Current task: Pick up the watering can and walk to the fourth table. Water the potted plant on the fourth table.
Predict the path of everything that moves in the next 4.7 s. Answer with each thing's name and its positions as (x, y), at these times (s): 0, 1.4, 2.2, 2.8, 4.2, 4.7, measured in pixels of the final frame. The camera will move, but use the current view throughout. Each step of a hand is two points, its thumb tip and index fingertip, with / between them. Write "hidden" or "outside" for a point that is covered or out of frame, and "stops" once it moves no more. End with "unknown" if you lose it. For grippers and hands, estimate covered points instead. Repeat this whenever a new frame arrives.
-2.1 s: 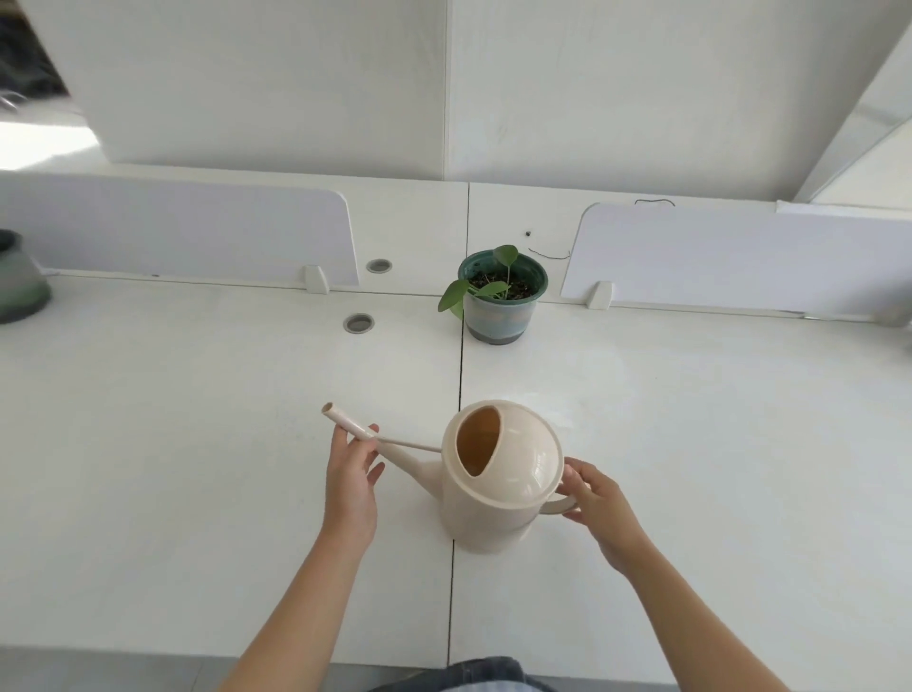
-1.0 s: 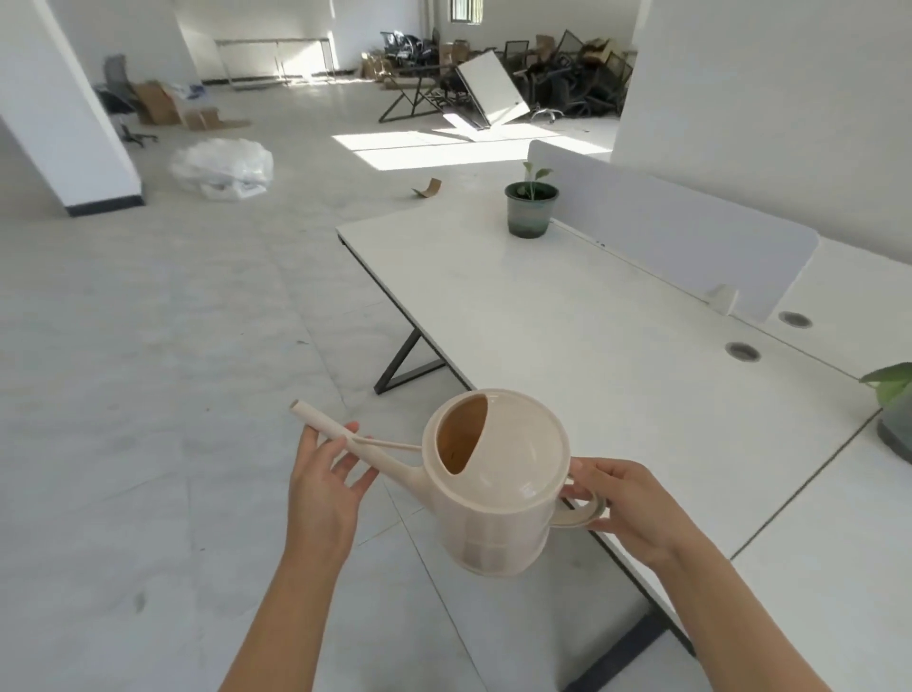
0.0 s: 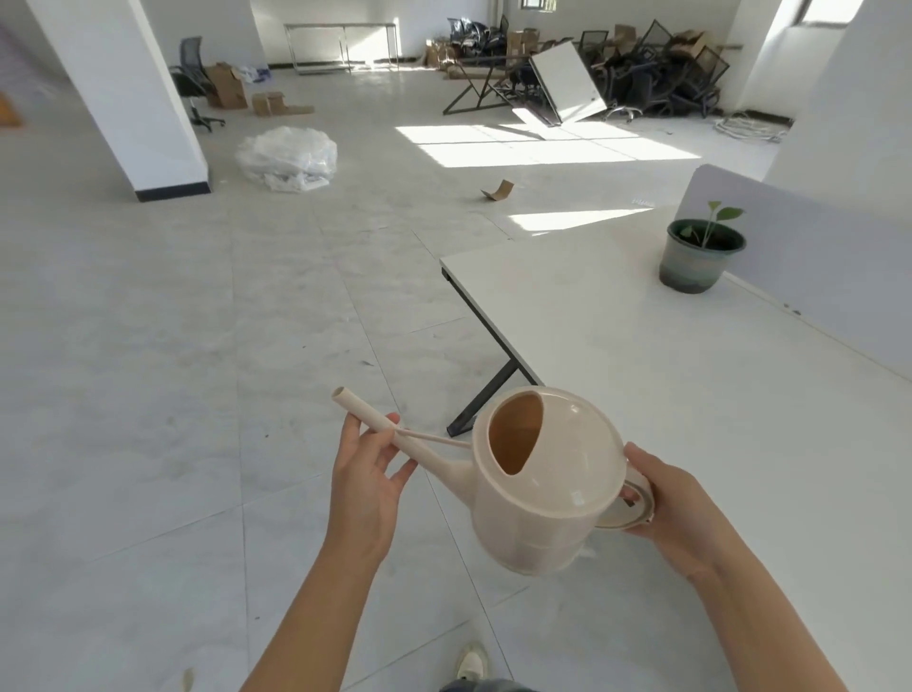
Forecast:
cream watering can: (544, 477) (613, 311) (695, 327) (696, 317) (698, 318) (658, 354)
left hand: (391, 421)/(366, 392) (549, 218)/(561, 206) (666, 238)/(676, 224) (677, 243)/(690, 242) (680, 242)/(687, 241) (632, 259)/(642, 255)
right hand: (621, 446)/(610, 480) (644, 290)/(620, 275) (714, 291)/(696, 269) (707, 256)/(695, 242) (704, 260)/(694, 248) (684, 318)/(672, 308)

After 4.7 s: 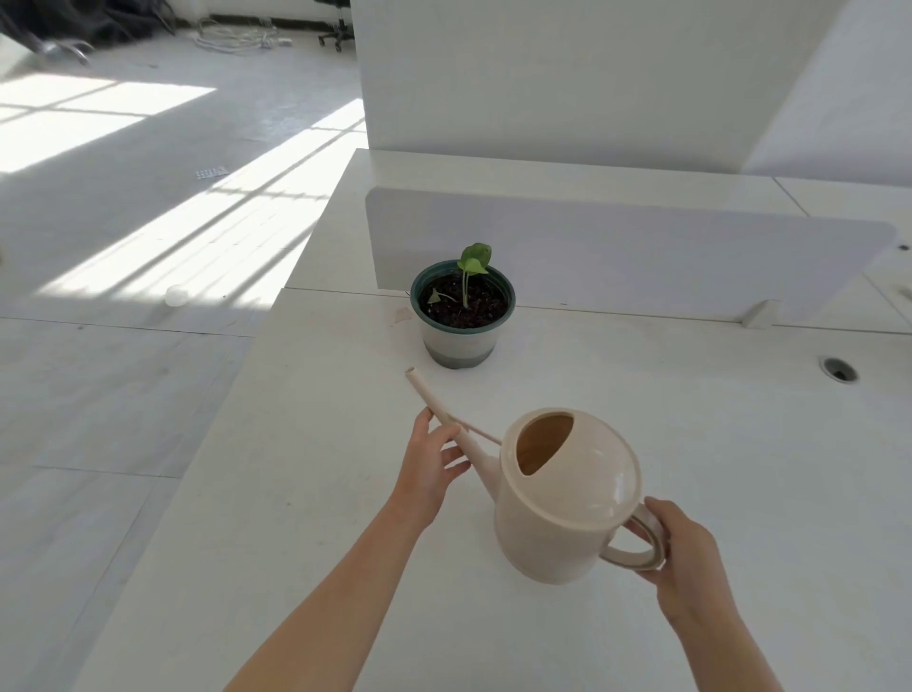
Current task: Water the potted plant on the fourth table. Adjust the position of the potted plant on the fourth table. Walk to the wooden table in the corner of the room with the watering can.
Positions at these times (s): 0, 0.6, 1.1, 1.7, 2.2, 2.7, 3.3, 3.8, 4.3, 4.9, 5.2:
cream watering can: (563, 494) (480, 505) (469, 511) (468, 524) (468, 524) (468, 524) (468, 524) (474, 502) (477, 501) (543, 534) (679, 670)
left hand: (458, 428)/(453, 400) (368, 470)/(359, 444) (345, 484)/(333, 455) (393, 338)/(372, 317) (423, 294)/(409, 286) (424, 289)/(435, 286) (334, 359)/(349, 340) (289, 464)/(311, 444) (310, 462)/(330, 445) (364, 428)/(394, 421) (499, 476)/(534, 472)
right hand: (639, 502)/(634, 517) (552, 502)/(547, 522) (545, 492)/(536, 507) (514, 371)/(514, 349) (495, 307)/(508, 290) (507, 299)/(505, 292) (566, 390)/(567, 373) (547, 529)/(539, 519) (545, 523)/(537, 536) (627, 607)/(609, 605) outside

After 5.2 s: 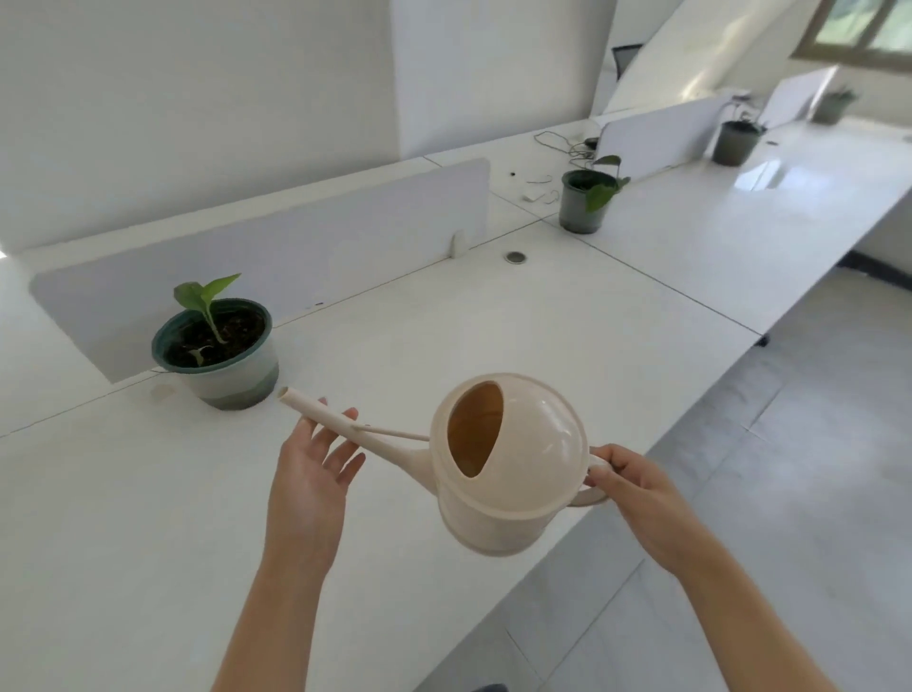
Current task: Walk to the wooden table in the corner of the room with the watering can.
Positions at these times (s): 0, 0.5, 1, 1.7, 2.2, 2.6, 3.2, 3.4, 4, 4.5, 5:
cream watering can: (504, 462) (885, 661) outside outside outside outside outside outside outside outside outside
left hand: (309, 419)/(332, 396) (661, 502)/(695, 501) outside outside outside outside outside outside outside outside outside
right hand: (594, 468)/(566, 470) outside outside outside outside outside outside outside outside outside outside

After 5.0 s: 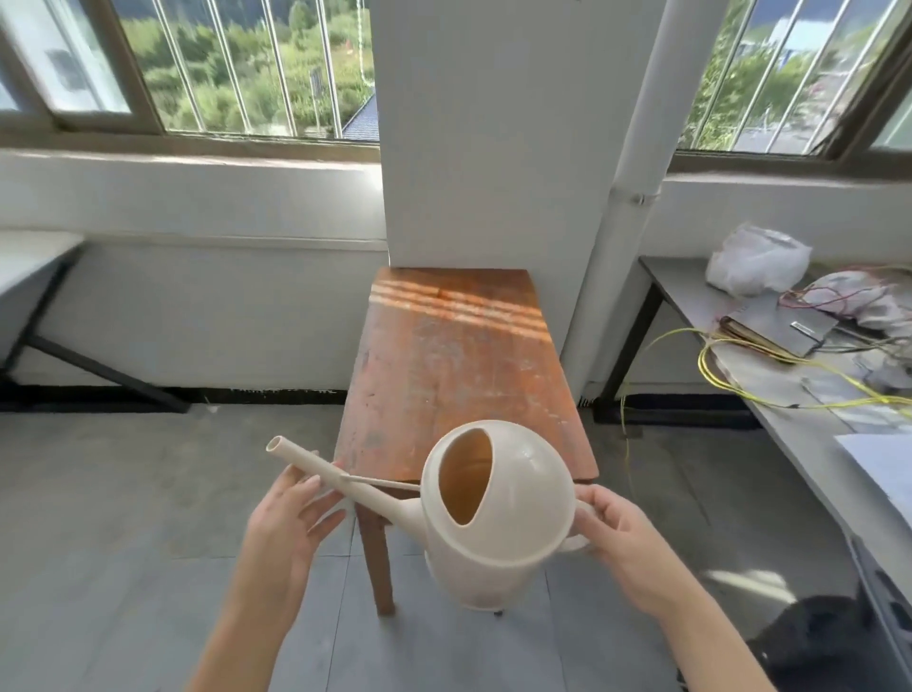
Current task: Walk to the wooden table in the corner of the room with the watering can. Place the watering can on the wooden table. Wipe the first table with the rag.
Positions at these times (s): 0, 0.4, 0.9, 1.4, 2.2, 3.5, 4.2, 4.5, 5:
cream watering can: (494, 511) (494, 371) (471, 286) (472, 259) (469, 265) hidden hidden hidden hidden
left hand: (318, 473)/(332, 450) (368, 358)/(376, 338) (388, 274)/(392, 262) (402, 245)/(403, 240) (380, 287)/(381, 287) outside outside outside outside
right hand: (562, 517)/(544, 495) (535, 357)/(527, 374) (500, 270)/(504, 292) (501, 256)/(503, 259) (506, 303)/(511, 301) outside (56, 625)/(70, 605) (34, 474)/(45, 462) outside

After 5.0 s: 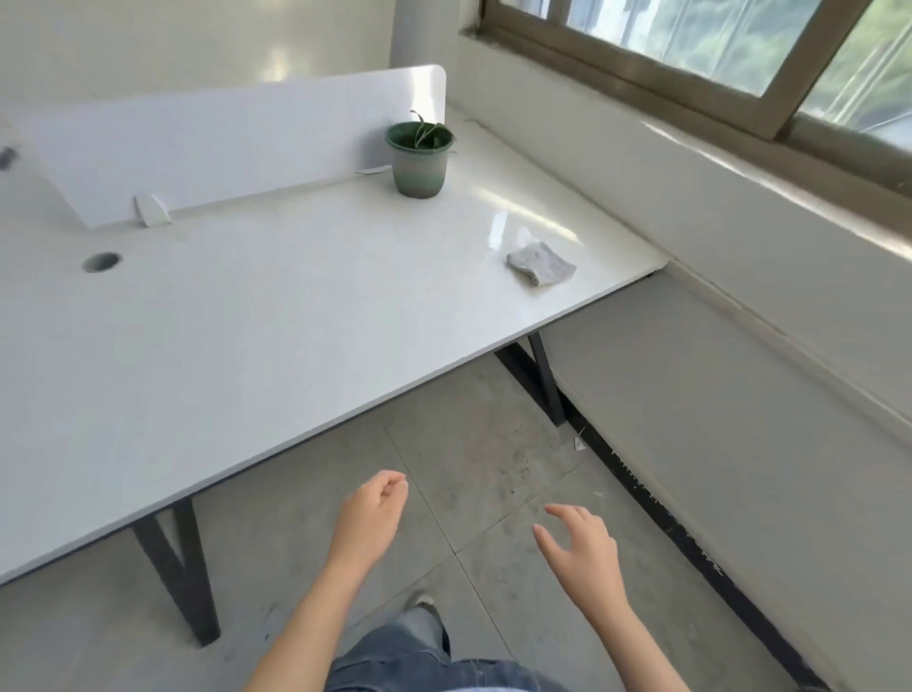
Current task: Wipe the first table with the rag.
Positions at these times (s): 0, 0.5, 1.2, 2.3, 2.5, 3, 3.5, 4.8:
gray rag: (540, 264) (540, 264) (536, 262) (467, 202) (472, 185) (384, 201) (473, 216) (499, 236)
left hand: (400, 482)/(409, 481) (475, 341)/(482, 340) (445, 277)/(432, 275) (414, 272)/(392, 284) (410, 275)/(386, 281) (409, 277)/(382, 273) (409, 275)/(384, 281) (409, 268)/(382, 261)
right hand: (536, 523)/(543, 503) (552, 375)/(554, 367) (528, 278)/(518, 268) (453, 212)/(445, 200) (454, 190)/(450, 181) (379, 212)/(365, 201) (481, 238)/(453, 224) (493, 248)/(475, 234)

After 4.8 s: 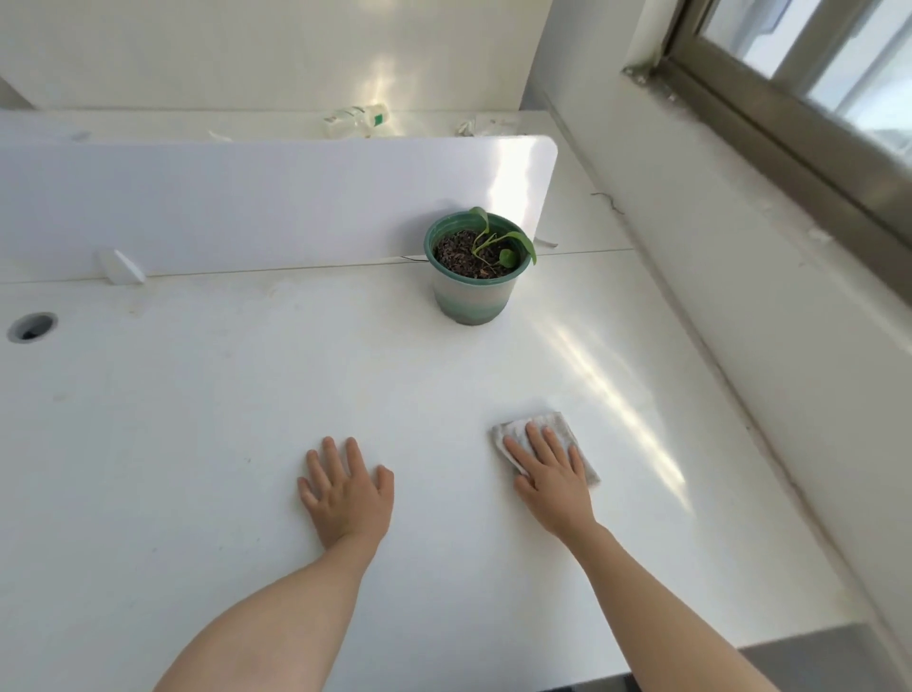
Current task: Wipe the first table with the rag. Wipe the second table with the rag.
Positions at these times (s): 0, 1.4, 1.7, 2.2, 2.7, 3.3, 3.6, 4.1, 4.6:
gray rag: (544, 447) outside outside outside outside outside outside outside outside
left hand: (375, 467)/(345, 436) outside outside outside unknown
right hand: (523, 470)/(507, 429) outside outside outside outside outside outside outside outside

